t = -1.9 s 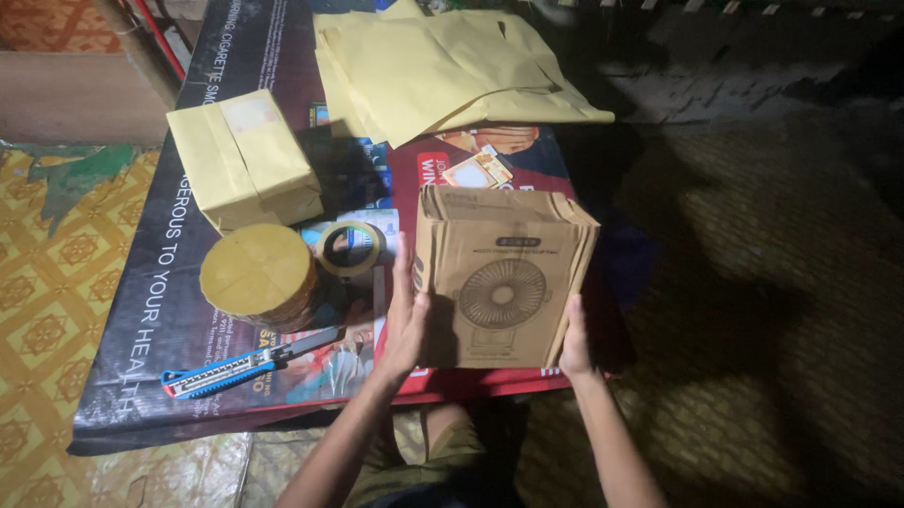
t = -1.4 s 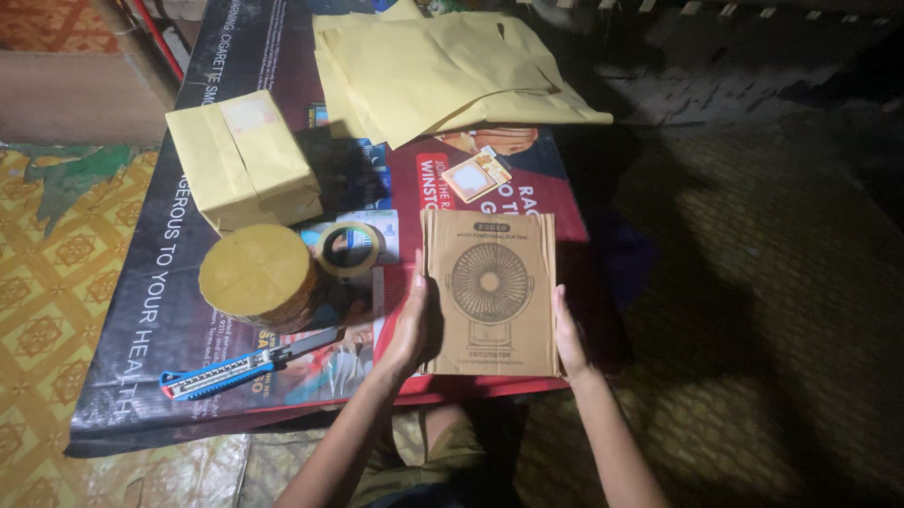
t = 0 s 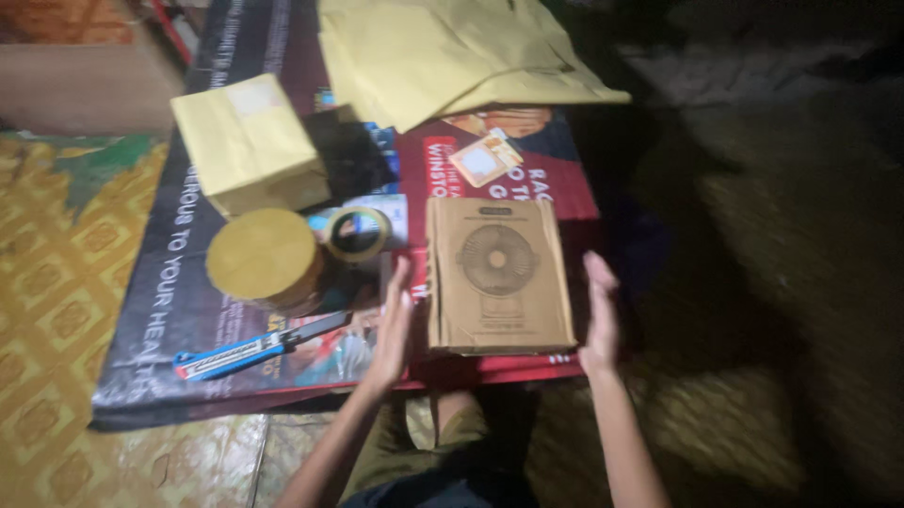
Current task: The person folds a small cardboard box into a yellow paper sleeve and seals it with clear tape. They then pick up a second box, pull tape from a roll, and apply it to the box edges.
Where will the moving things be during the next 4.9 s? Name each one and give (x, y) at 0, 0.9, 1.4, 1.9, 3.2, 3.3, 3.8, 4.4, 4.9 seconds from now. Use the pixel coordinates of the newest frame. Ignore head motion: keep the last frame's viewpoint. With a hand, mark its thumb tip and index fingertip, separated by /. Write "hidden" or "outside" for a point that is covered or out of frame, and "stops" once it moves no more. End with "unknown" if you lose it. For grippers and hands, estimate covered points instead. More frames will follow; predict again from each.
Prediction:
roll of clear tape: (357, 234) (357, 234) (360, 235) (361, 337) (352, 357) (358, 353) (364, 341) (343, 353) (346, 351)
left hand: (406, 294)/(401, 261) (302, 363)/(283, 342) (305, 356)/(291, 339) (353, 361)/(358, 338) (332, 385)/(316, 343) (342, 395)/(325, 353) (370, 426)/(355, 377) (316, 376)/(319, 349) (328, 371)/(333, 351)
right hand: (600, 282)/(593, 255) (382, 300)/(377, 293) (368, 267)/(368, 255) (388, 377)/(387, 363) (384, 398)/(383, 382) (391, 393)/(388, 375) (391, 380)/(391, 359) (373, 411)/(375, 391) (393, 404)/(402, 360)

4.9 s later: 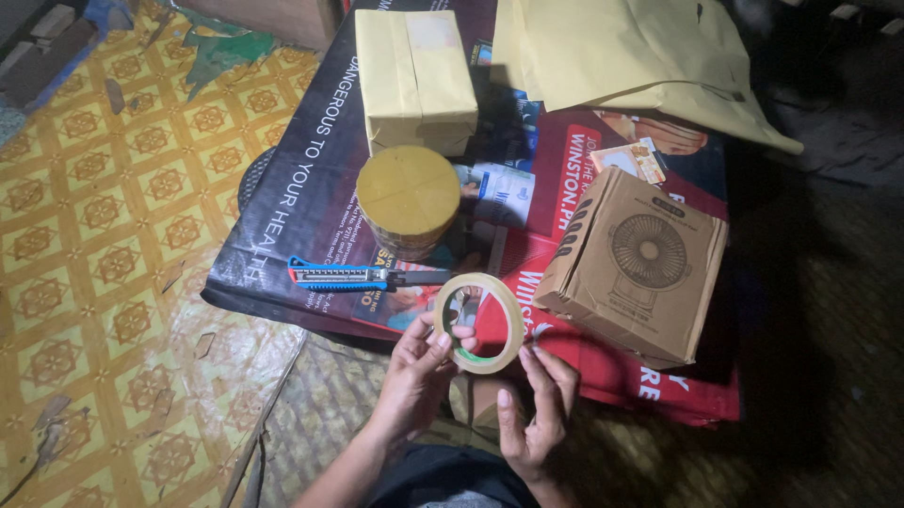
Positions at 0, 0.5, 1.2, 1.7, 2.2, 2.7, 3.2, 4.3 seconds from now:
roll of clear tape: (479, 323) (494, 346) (502, 353) (494, 350) (489, 346) (486, 350) (486, 351) (490, 369)
left hand: (445, 335)/(450, 316) (462, 355)/(464, 329) (470, 370)/(465, 345) (472, 392)/(489, 360) (477, 394)/(499, 366) (462, 396)/(485, 360) (467, 400)/(490, 371) (452, 370)/(461, 343)
right hand: (504, 389)/(528, 350) (528, 384)/(552, 339) (545, 369)/(547, 337) (548, 340)/(547, 330) (543, 337)/(541, 332) (540, 341)/(531, 331) (533, 357)/(533, 342) (544, 369)/(539, 351)

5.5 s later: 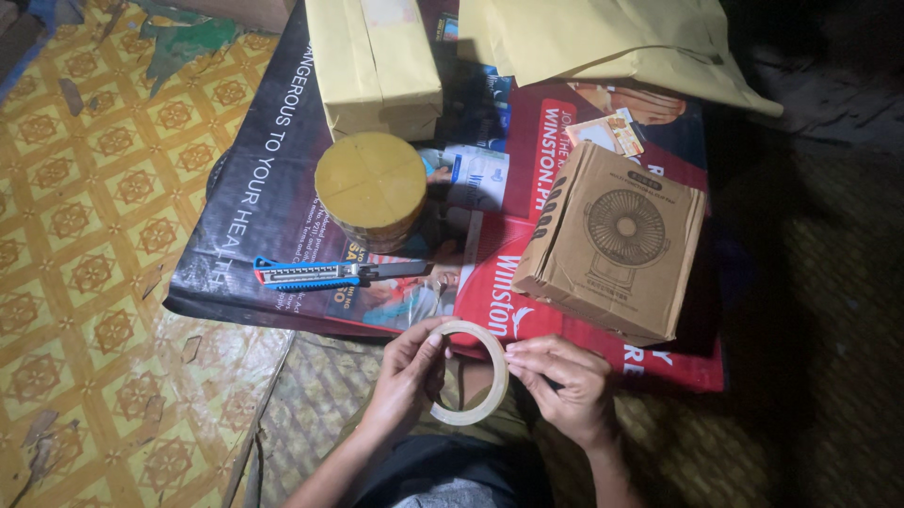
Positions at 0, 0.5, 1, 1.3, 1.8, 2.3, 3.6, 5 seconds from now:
roll of clear tape: (463, 373) (463, 371) (464, 379) (460, 381) (463, 383) (454, 413) (530, 404) (506, 329)
left hand: (437, 335)/(455, 323) (440, 334)/(458, 324) (444, 339)/(461, 332) (444, 339)/(462, 337) (444, 340)/(463, 338) (472, 391)/(486, 385) (558, 406)/(551, 406) (547, 348)/(520, 336)
right hand: (513, 363)/(511, 354) (508, 360)/(518, 357) (523, 355)/(529, 350) (531, 364)/(524, 360) (516, 380)/(519, 374) (564, 396)/(575, 395) (633, 437)/(627, 420) (578, 348)/(581, 348)

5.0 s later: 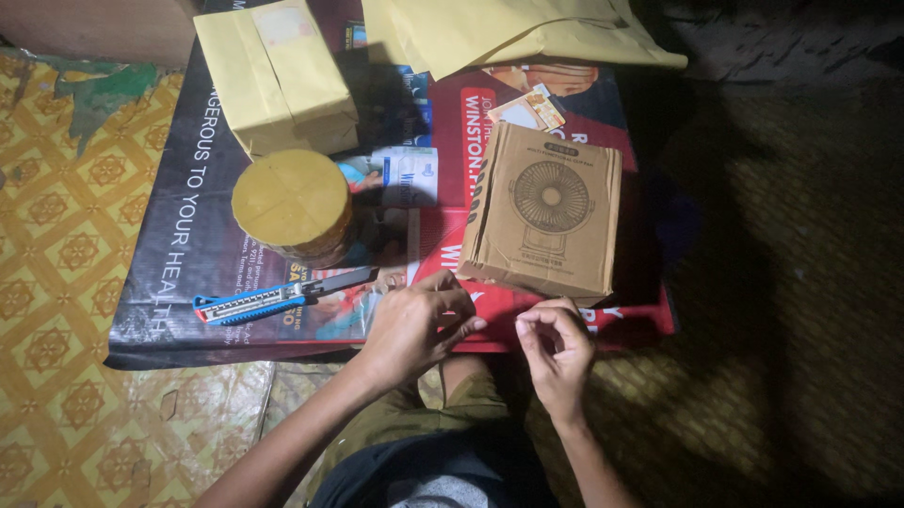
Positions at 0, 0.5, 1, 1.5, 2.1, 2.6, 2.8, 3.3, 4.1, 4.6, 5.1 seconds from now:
roll of clear tape: (445, 317) (461, 350) (471, 344) (434, 283) (433, 283) (417, 265) (423, 277) (427, 279) (416, 269) (415, 250) (420, 250)
left hand: (483, 328)/(457, 322) (471, 358)/(475, 320) (456, 359)/(451, 362) (463, 322)/(453, 309) (469, 306)/(446, 313) (436, 288)/(434, 273) (444, 317)/(446, 274) (437, 319)/(446, 292) (448, 278)/(443, 214) (433, 274)/(487, 225) (434, 277)/(485, 225)
right hand: (519, 323)/(521, 322) (539, 332)/(541, 333) (571, 336)/(573, 335) (571, 306)/(580, 302) (565, 304)/(574, 300) (571, 305)/(580, 303) (575, 304)/(584, 301) (584, 309)/(588, 306) (568, 302)/(578, 299) stops

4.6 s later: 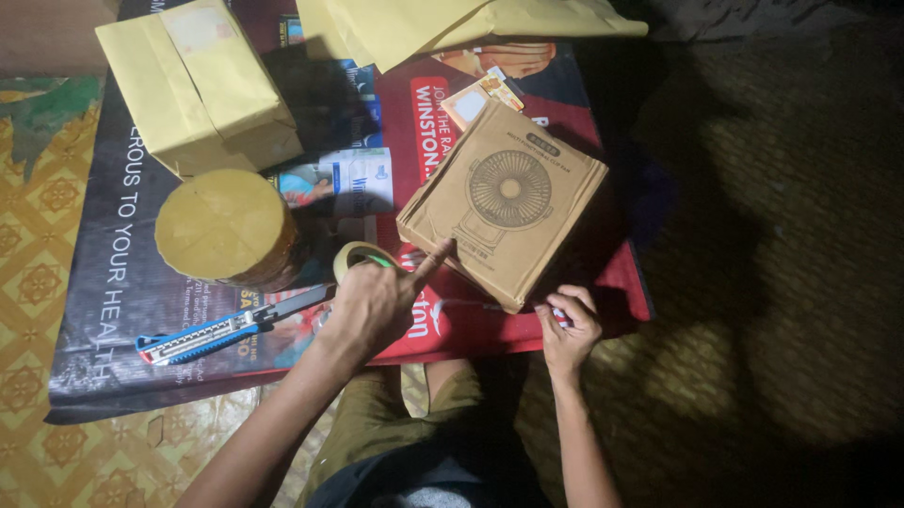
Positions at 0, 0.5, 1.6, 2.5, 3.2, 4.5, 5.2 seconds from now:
roll of clear tape: (367, 270) (373, 270) (355, 271) (361, 243) (375, 247) (354, 220) (357, 195)
left hand: (390, 293)/(442, 235) (392, 296)/(440, 236) (389, 309)/(406, 248) (380, 280)/(374, 272) (366, 272)/(372, 251) (372, 256)/(354, 240) (376, 243)/(366, 220)
right hand: (538, 302)/(551, 298) (539, 299)/(553, 294) (536, 297)/(527, 265) (486, 303)/(527, 272) (508, 301)/(506, 266) (529, 299)/(521, 263) (530, 295)/(520, 259)

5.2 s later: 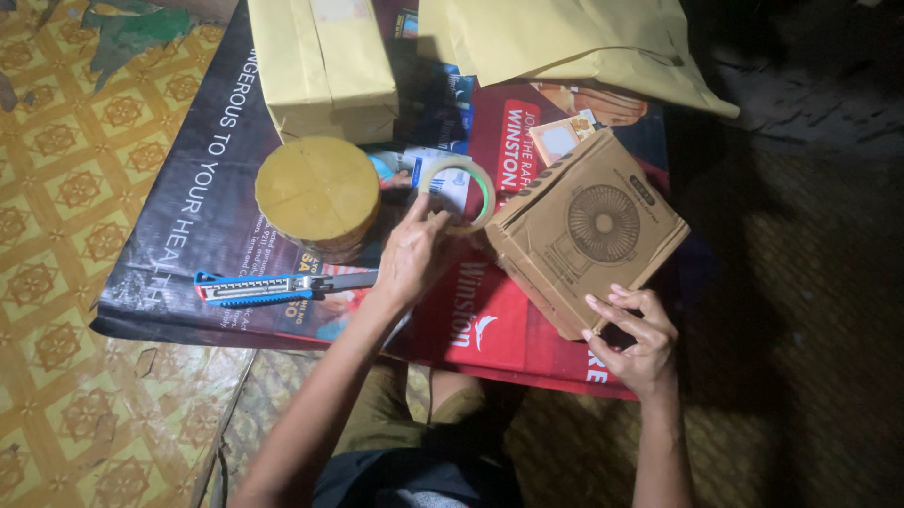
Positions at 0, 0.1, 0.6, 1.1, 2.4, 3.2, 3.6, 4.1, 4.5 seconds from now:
roll of clear tape: (455, 195) (449, 192) (453, 187) (467, 191) (473, 201) (466, 203) (462, 215) (470, 211) (456, 191)
blue utility knife: (280, 288) (280, 288) (280, 288) (280, 288) (280, 288) (280, 288) (280, 288) (306, 288) (406, 270)
left hand: (459, 244)/(456, 220) (457, 239)/(454, 219) (472, 223)/(458, 209) (469, 221)/(474, 206) (452, 235)/(467, 215) (463, 234)/(469, 203) (330, 299)/(335, 280) (300, 295)/(302, 280) (386, 300)/(394, 253)
right hand: (588, 332)/(592, 296) (588, 333)/(592, 297) (587, 332)/(591, 295) (588, 332)/(591, 294) (498, 264)/(504, 247) (474, 237)/(480, 223) (476, 225)/(480, 220) (462, 238)/(476, 226) (451, 215)/(461, 215)

